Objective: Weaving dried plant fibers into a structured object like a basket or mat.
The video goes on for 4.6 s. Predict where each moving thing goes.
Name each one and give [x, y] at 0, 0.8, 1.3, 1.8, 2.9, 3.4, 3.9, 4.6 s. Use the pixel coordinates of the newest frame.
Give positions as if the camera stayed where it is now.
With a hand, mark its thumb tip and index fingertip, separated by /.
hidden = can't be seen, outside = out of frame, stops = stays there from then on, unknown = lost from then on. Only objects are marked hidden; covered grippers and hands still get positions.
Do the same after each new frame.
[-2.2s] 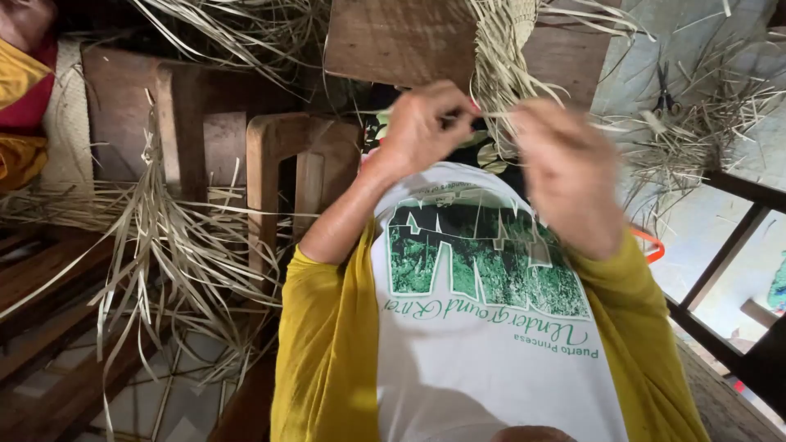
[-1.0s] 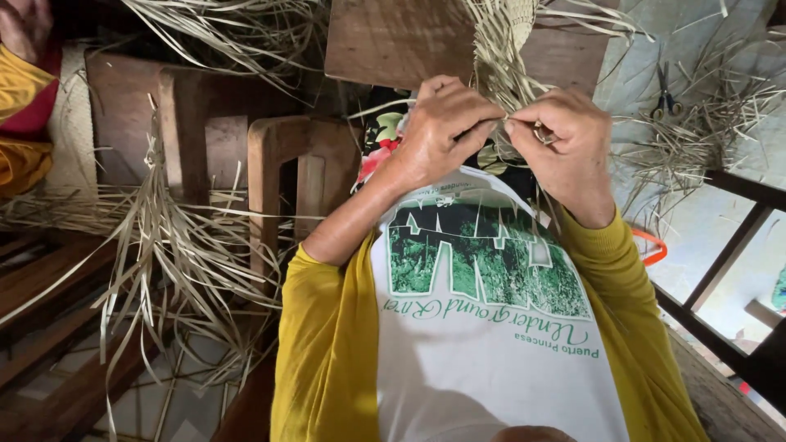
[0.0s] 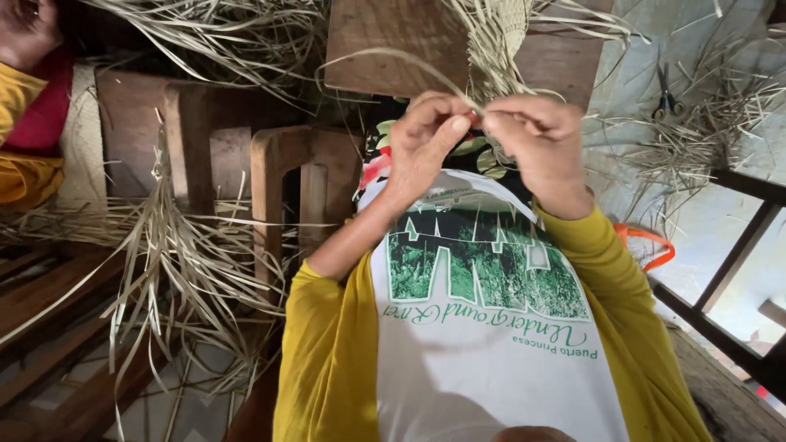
long dried fiber strip: [467, 98] [456, 107] [467, 118] [481, 122] [449, 122] [477, 124] [424, 21] [429, 120]
left hand: [464, 117]/[466, 111] [468, 121]/[465, 120] [450, 125]/[433, 133] [478, 115]/[471, 117] unknown
right hand: [481, 121]/[482, 109] [473, 129]/[469, 131] [544, 90]/[530, 106] [481, 130]/[478, 129] [618, 236]/[602, 225] [727, 253]/[741, 236] [620, 143]/[633, 135] [516, 225]/[503, 213]

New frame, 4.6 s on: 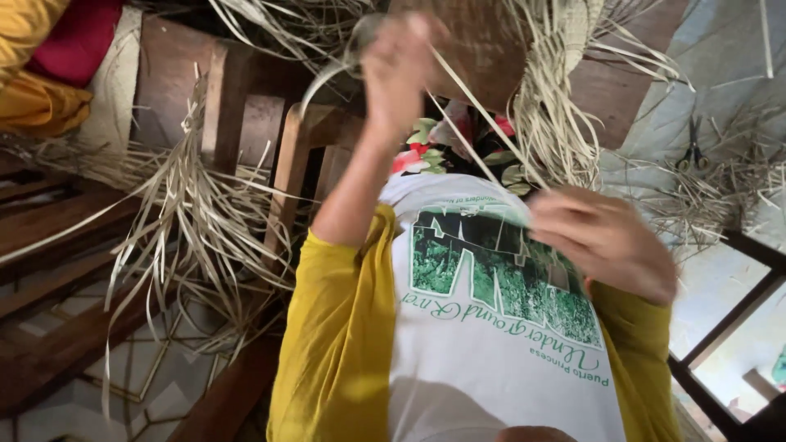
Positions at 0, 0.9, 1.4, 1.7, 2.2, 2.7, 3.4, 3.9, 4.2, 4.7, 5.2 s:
partly woven straw piece with loose strands: [559, 52] [559, 52] [559, 52] [559, 52] [583, 41] [572, 46] [540, 52] [545, 47] [555, 46] [555, 49] [551, 53]
long dried fiber strip: [479, 123] [496, 137] [546, 100] hidden hidden hidden hidden hidden hidden hidden hidden
left hand: [427, 40]/[442, 58] outside [536, 112]/[548, 88] [511, 95]/[513, 104] [496, 57]/[493, 58] [511, 64]/[513, 66] [478, 90]/[474, 96] [474, 98]/[466, 113] [481, 101]/[471, 115] [480, 105]/[472, 99] [485, 102]/[483, 110]
right hand: [542, 243]/[532, 228] [746, 348]/[736, 332] [555, 116]/[549, 119] [542, 101]/[540, 102] [665, 85]/[733, 78] [516, 109]/[522, 85] [521, 132]/[538, 103] [497, 100]/[491, 83] [483, 95]/[474, 85] [478, 86]/[483, 97] [478, 102]/[477, 101]

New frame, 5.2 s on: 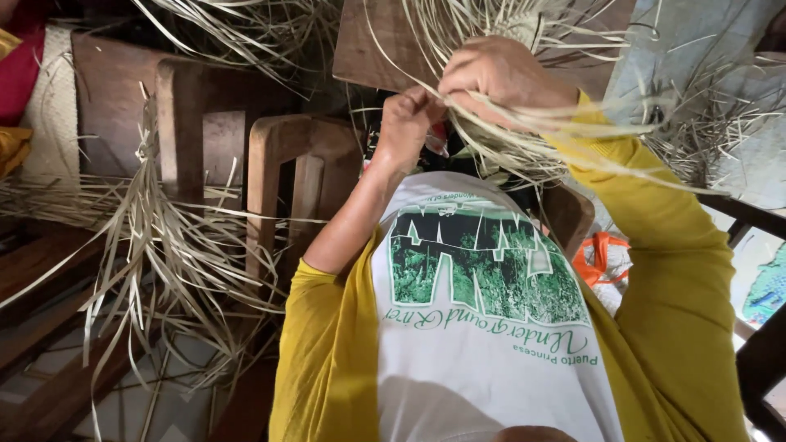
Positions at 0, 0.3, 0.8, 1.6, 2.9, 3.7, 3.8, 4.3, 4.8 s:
partly woven straw piece with loose strands: [510, 43] [510, 44] [507, 47] [516, 53] [510, 73] [503, 89] [503, 89] [504, 79] [500, 78]
left hand: [449, 99]/[448, 108] [450, 103]/[451, 103] [456, 109]/[452, 107] [459, 102]/[462, 113] [463, 106]/[462, 108] [463, 110]/[462, 113] [454, 108]/[451, 119] [457, 103]/[454, 110] [455, 98]/[453, 108]
right hand: [442, 100]/[440, 98] [454, 98]/[450, 98] [456, 100]/[454, 98] [463, 96]/[466, 98] [477, 95]/[472, 99] [464, 89]/[467, 95] [470, 94]/[467, 98] [466, 96]/[470, 107] [471, 101]/[460, 99]

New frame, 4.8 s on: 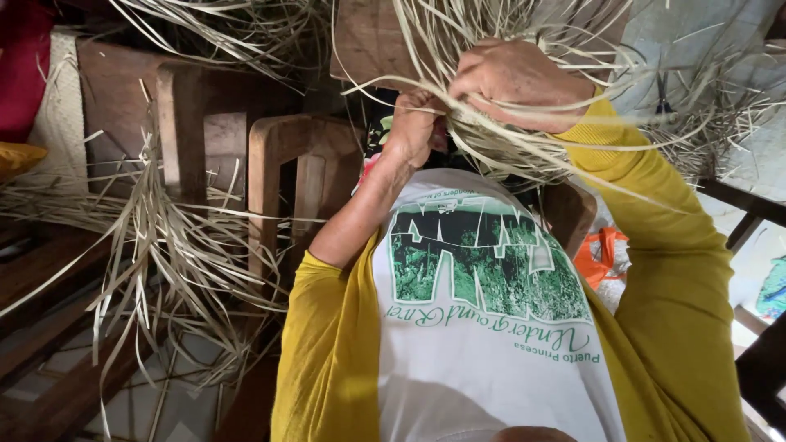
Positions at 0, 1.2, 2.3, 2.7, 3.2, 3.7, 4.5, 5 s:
partly woven straw piece with loose strands: [497, 74] [497, 88] [499, 96] [498, 96] [500, 97] [507, 87] [512, 56] [500, 52]
left hand: [453, 95]/[451, 105] [466, 97]/[466, 100] [466, 107]/[481, 95] [475, 107]/[486, 92] [476, 104]/[482, 91] [471, 109]/[477, 106] [466, 79]/[469, 72] [465, 71]/[458, 72]
right hand: [469, 98]/[457, 95] [487, 83]/[469, 94] [480, 80]/[480, 92] [488, 87]/[493, 83] [502, 71]/[512, 92] [466, 148]/[473, 154] [437, 144]/[454, 103] [565, 75]/[570, 90]

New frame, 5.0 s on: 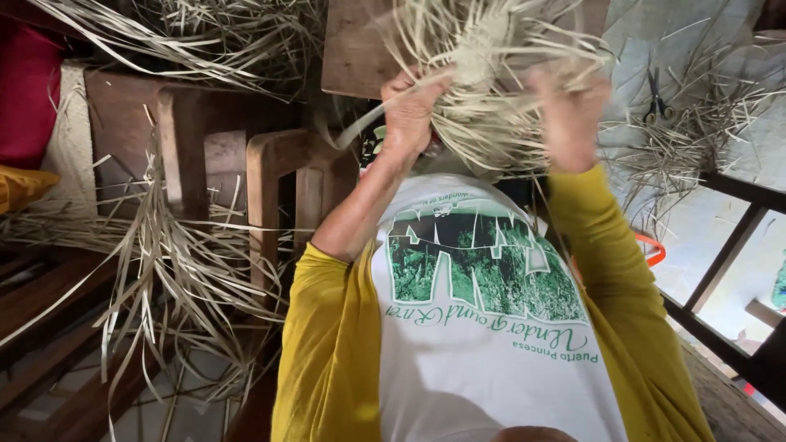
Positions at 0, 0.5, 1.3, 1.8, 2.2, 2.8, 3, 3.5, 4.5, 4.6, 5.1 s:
partly woven straw piece with loose strands: [481, 59] [484, 64] [474, 72] [473, 69] [469, 69] [471, 67] [471, 68] [470, 61] [481, 57] stops
left hand: [450, 78]/[443, 80] [455, 90]/[434, 111] [303, 34]/[326, 46] [437, 128]/[424, 118] [439, 134]/[434, 135] [428, 126]/[425, 130] [420, 128]/[421, 129] [416, 135]/[423, 136] [453, 87]/[453, 70] [442, 81]/[445, 67] [456, 84]/[441, 69]
right hand: [545, 77]/[551, 91] [470, 191]/[471, 173] [463, 132]/[476, 146] [461, 122]/[480, 141] [462, 121]/[480, 138] [466, 113]/[481, 135] [467, 118]/[489, 131] [426, 118]/[431, 116] [464, 115]/[473, 127] stops

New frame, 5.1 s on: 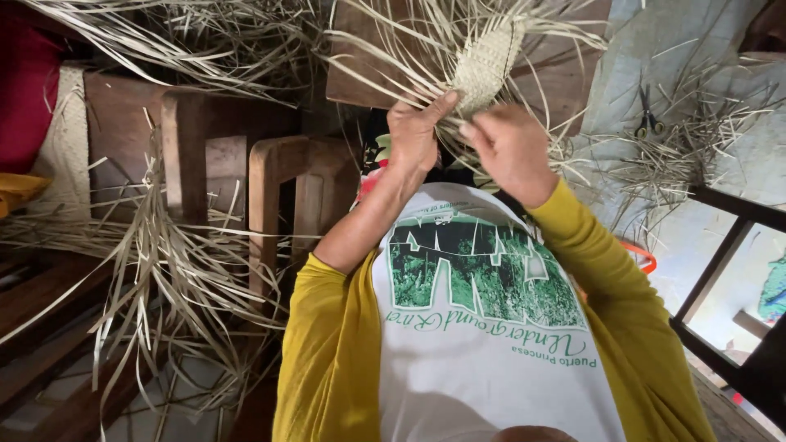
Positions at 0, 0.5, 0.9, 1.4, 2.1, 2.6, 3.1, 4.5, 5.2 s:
partly woven straw piece with loose strands: [484, 66] [496, 52] [499, 62] [501, 73] [491, 80] [487, 77] [492, 78] [498, 78] [497, 65]
left hand: [459, 96]/[445, 81] [463, 97]/[451, 86] [454, 111]/[451, 92] [465, 91]/[459, 94] [440, 122]/[436, 126] [438, 122]/[438, 131] [448, 119]/[447, 131] [449, 113]/[450, 121] [451, 122]/[447, 132]
right hand: [465, 129]/[475, 138] [462, 93]/[458, 81] [422, 119]/[427, 117] [473, 123]/[500, 142] [462, 124]/[480, 151] [464, 125]/[472, 122] [446, 160]/[450, 125] [470, 158]/[461, 112] [512, 110]/[465, 76]

